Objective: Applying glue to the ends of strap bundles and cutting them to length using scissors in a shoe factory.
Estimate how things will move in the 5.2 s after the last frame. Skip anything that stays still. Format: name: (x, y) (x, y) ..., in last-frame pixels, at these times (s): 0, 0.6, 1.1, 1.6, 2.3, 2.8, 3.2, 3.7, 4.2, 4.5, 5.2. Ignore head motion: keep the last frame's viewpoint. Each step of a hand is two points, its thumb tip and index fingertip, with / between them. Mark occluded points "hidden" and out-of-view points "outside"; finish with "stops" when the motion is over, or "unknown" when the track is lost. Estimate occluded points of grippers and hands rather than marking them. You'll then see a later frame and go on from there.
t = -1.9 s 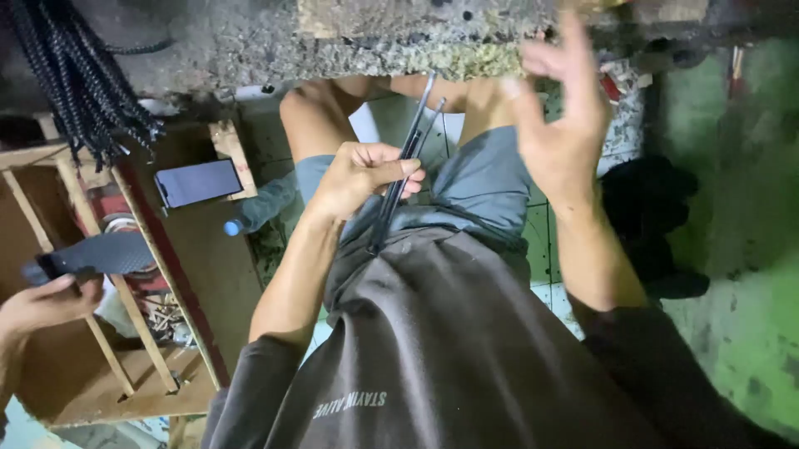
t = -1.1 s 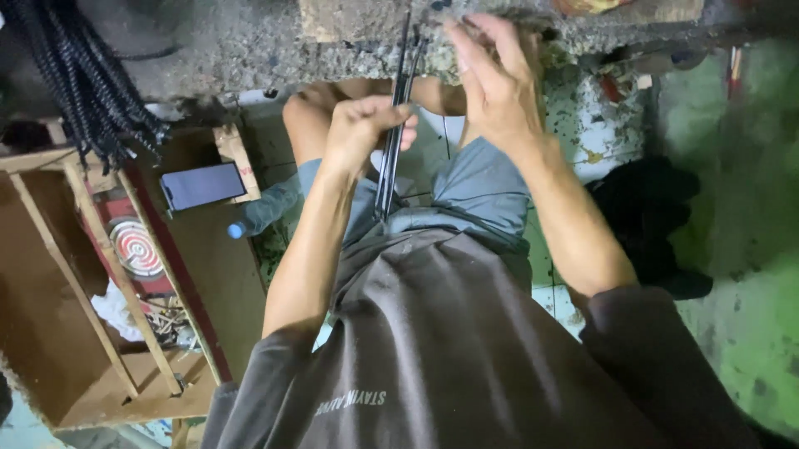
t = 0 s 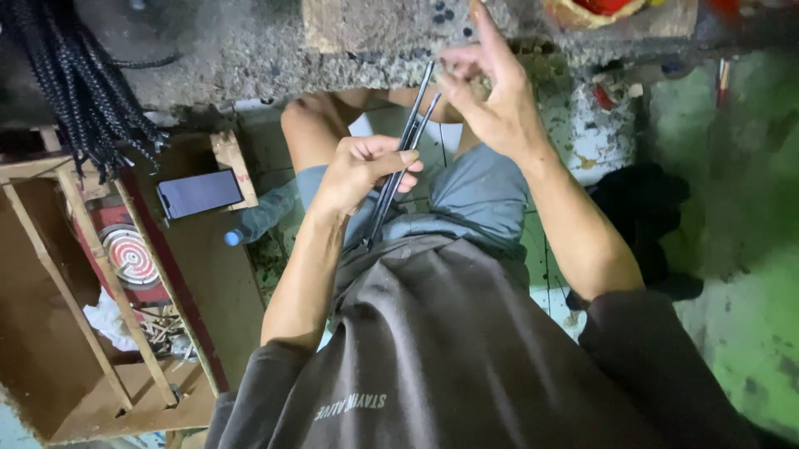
bunch of thin black straps: (402, 157) (410, 165) (436, 158) (436, 157) (436, 158) (409, 178) (381, 182) (377, 184) (389, 183) (383, 168) (210, 23)
left hand: (412, 158)/(415, 156) (422, 167)/(423, 160) (452, 151)/(464, 114) (456, 144)/(466, 104) (453, 150)/(458, 107) (424, 177)/(425, 153) (399, 174)/(395, 150) (394, 183)/(397, 157) (405, 187)/(410, 162) (392, 157)/(377, 119) (124, 37)/(58, 12)

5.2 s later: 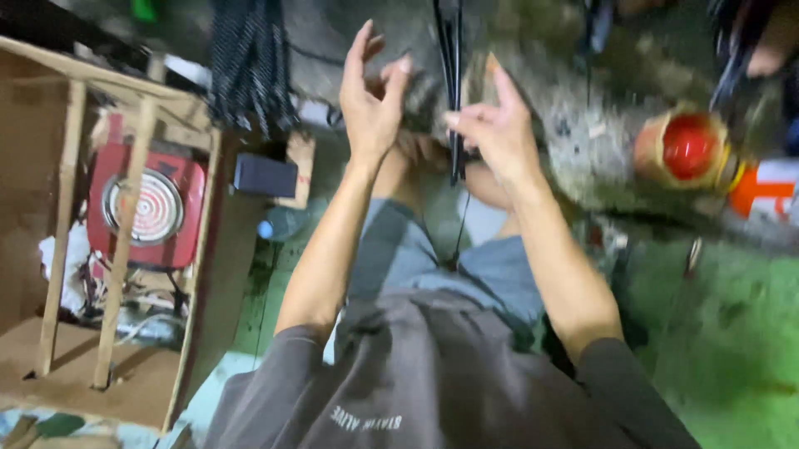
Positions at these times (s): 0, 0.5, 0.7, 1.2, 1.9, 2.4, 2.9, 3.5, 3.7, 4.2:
left hand: (409, 67)/(376, 31) (391, 68)/(392, 51) (394, 70)/(394, 55) (395, 71)/(395, 63) (416, 141)/(425, 115) (302, 312)/(301, 299) (456, 301)/(447, 271) (457, 275)/(467, 295) (443, 272)/(455, 289) (454, 276)/(468, 295)
right hand: (449, 113)/(493, 62) outside outside outside (556, 192)/(543, 171) (594, 200)/(627, 181) (518, 290)/(490, 260) (455, 307)/(439, 278) (436, 305)/(427, 280) (467, 300)/(442, 278)

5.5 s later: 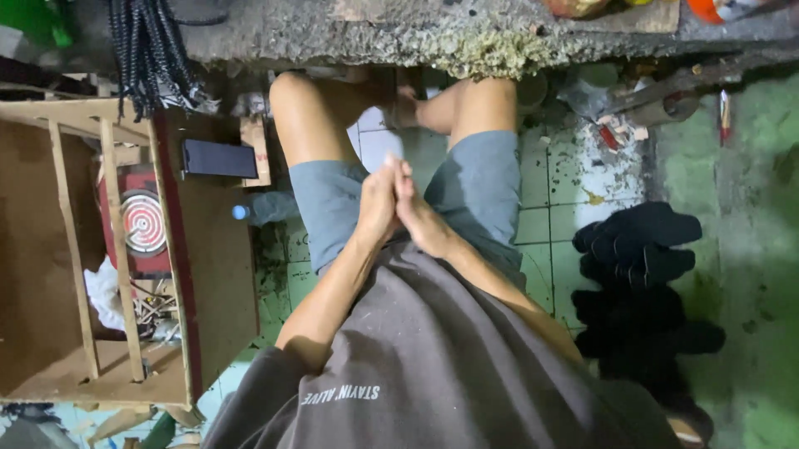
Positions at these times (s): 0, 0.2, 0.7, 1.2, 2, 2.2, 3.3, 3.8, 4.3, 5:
left hand: (396, 162)/(412, 170) (382, 153)/(413, 164) (355, 164)/(382, 175) (387, 119)/(408, 160) (361, 94)/(376, 76) (363, 59)/(386, 75) (380, 33)/(398, 62) (393, 75)/(394, 92) (416, 120)/(405, 122) (371, 61)/(395, 87)
right hand: (399, 193)/(382, 169) (399, 197)/(392, 165) (368, 206)/(352, 193) (414, 177)/(391, 152) (432, 121)/(370, 90) (435, 109)/(373, 77) (404, 115)/(387, 86) (420, 145)/(406, 127) (431, 174)/(437, 173) (386, 141)/(378, 84)

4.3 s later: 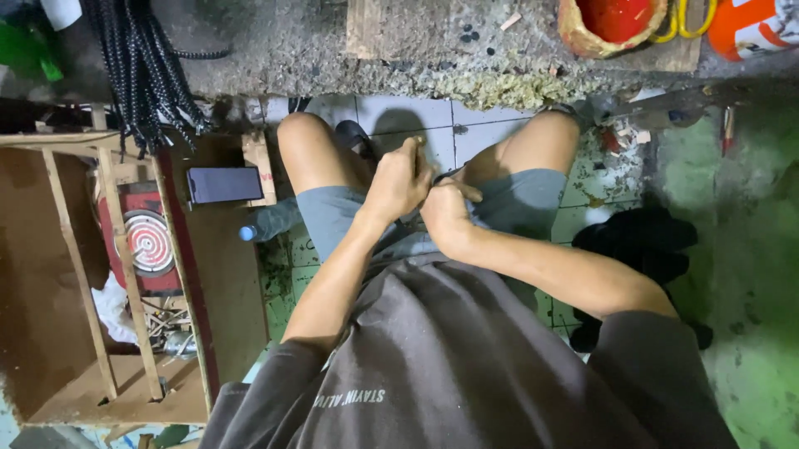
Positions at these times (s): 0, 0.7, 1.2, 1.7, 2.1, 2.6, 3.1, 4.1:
left hand: (433, 162)/(420, 162) (393, 120)/(416, 142) (396, 126)/(411, 142) (403, 125)/(406, 160) (416, 136)/(420, 112) (422, 145)/(419, 119) (423, 147)/(419, 120) (343, 114)/(362, 141)
right hand: (444, 204)/(449, 202) (405, 192)/(399, 141) (418, 182)/(394, 154) (424, 189)/(398, 156) (495, 159)/(423, 127) (443, 174)/(414, 137) (428, 179)/(397, 150) (505, 158)/(432, 122)

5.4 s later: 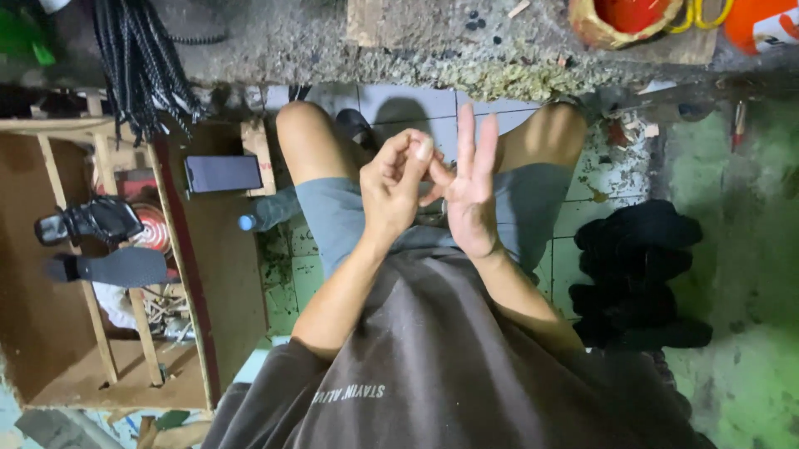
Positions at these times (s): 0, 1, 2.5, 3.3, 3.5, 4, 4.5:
left hand: (420, 148)/(427, 140) (405, 124)/(423, 126) (395, 156)/(404, 156) (439, 203)/(443, 191) (460, 205)/(446, 177) (462, 187)/(466, 186) (442, 177)/(428, 179)
right hand: (484, 215)/(495, 119) (472, 190)/(452, 124) (471, 168)/(425, 148) (459, 158)/(444, 141) (461, 138)/(440, 120) (479, 127)/(472, 116) (492, 144)/(462, 122)

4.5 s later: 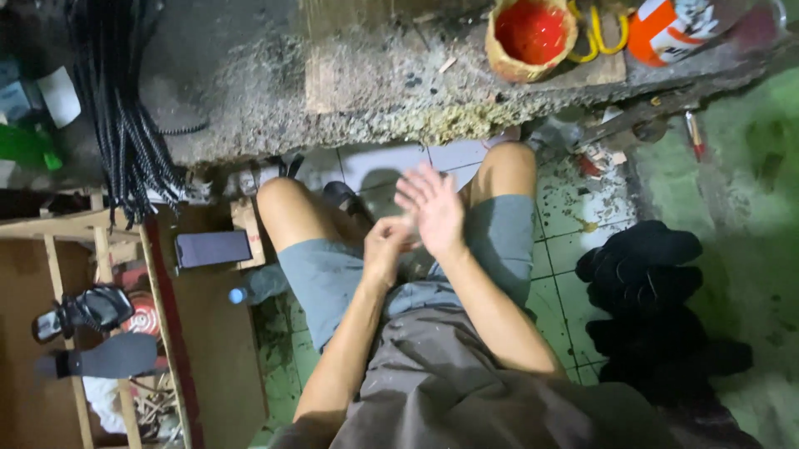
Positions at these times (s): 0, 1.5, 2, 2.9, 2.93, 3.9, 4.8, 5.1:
bundle of black braided cords: (119, 100) (121, 101) (120, 187) (392, 263) (393, 262) (368, 250) (381, 247) (381, 247)
single black braided cord: hidden hidden hidden hidden hidden hidden (350, 210) (414, 204)
left hand: (410, 219)/(400, 224) (120, 121)/(82, 93) (155, 184)/(156, 174) (388, 240)/(382, 229) (395, 244)/(391, 226) (388, 223)/(396, 214) (224, 226)/(223, 224) (302, 184)/(308, 177)
right hand: (447, 179)/(420, 166) (421, 244)/(414, 238) (305, 243)/(290, 203) (500, 269)/(498, 256) (474, 281)/(472, 271) (389, 243)/(388, 189) (483, 199)/(470, 185) (512, 143)/(510, 118)

